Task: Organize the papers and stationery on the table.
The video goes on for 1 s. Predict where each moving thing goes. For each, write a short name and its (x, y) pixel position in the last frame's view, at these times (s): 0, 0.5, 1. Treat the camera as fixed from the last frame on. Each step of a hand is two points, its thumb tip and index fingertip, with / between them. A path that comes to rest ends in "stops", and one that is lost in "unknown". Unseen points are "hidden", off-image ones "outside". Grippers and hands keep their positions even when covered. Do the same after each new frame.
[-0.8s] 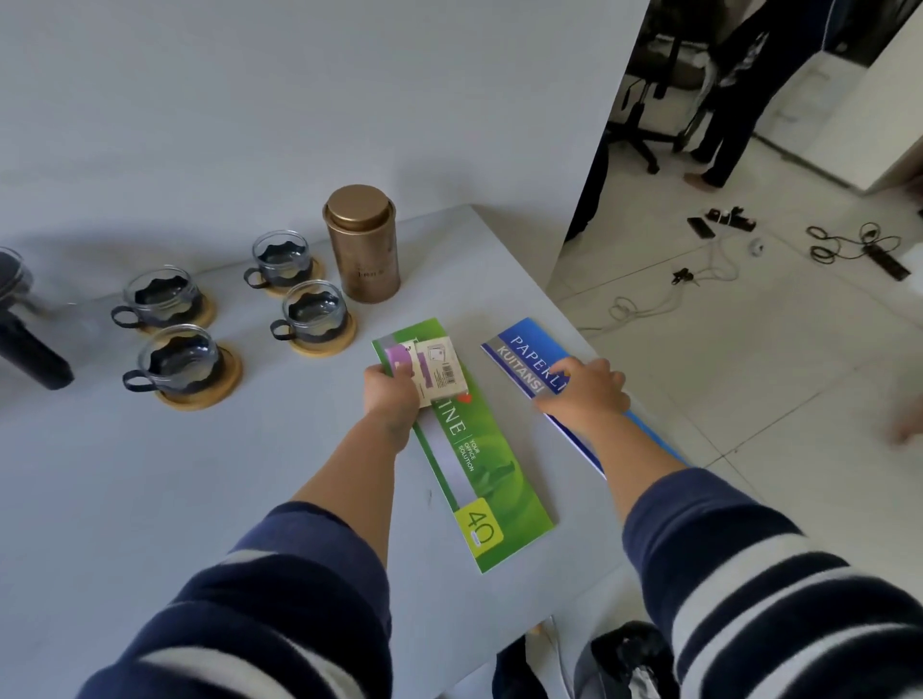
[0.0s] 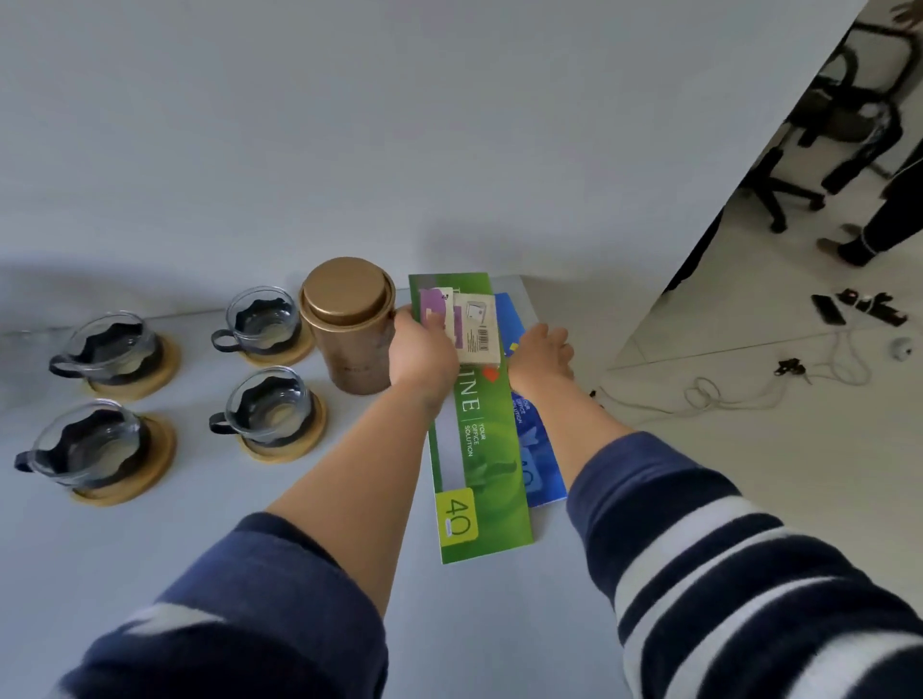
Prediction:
green receipt book: (472, 418) (505, 406) (487, 388)
blue receipt book: (525, 404) (517, 373) (517, 373)
left hand: (426, 312)/(416, 309) (460, 335)/(441, 344) (456, 311)/(428, 299)
right hand: (511, 361)/(534, 341) (506, 341)/(506, 328) (480, 317)/(492, 292)

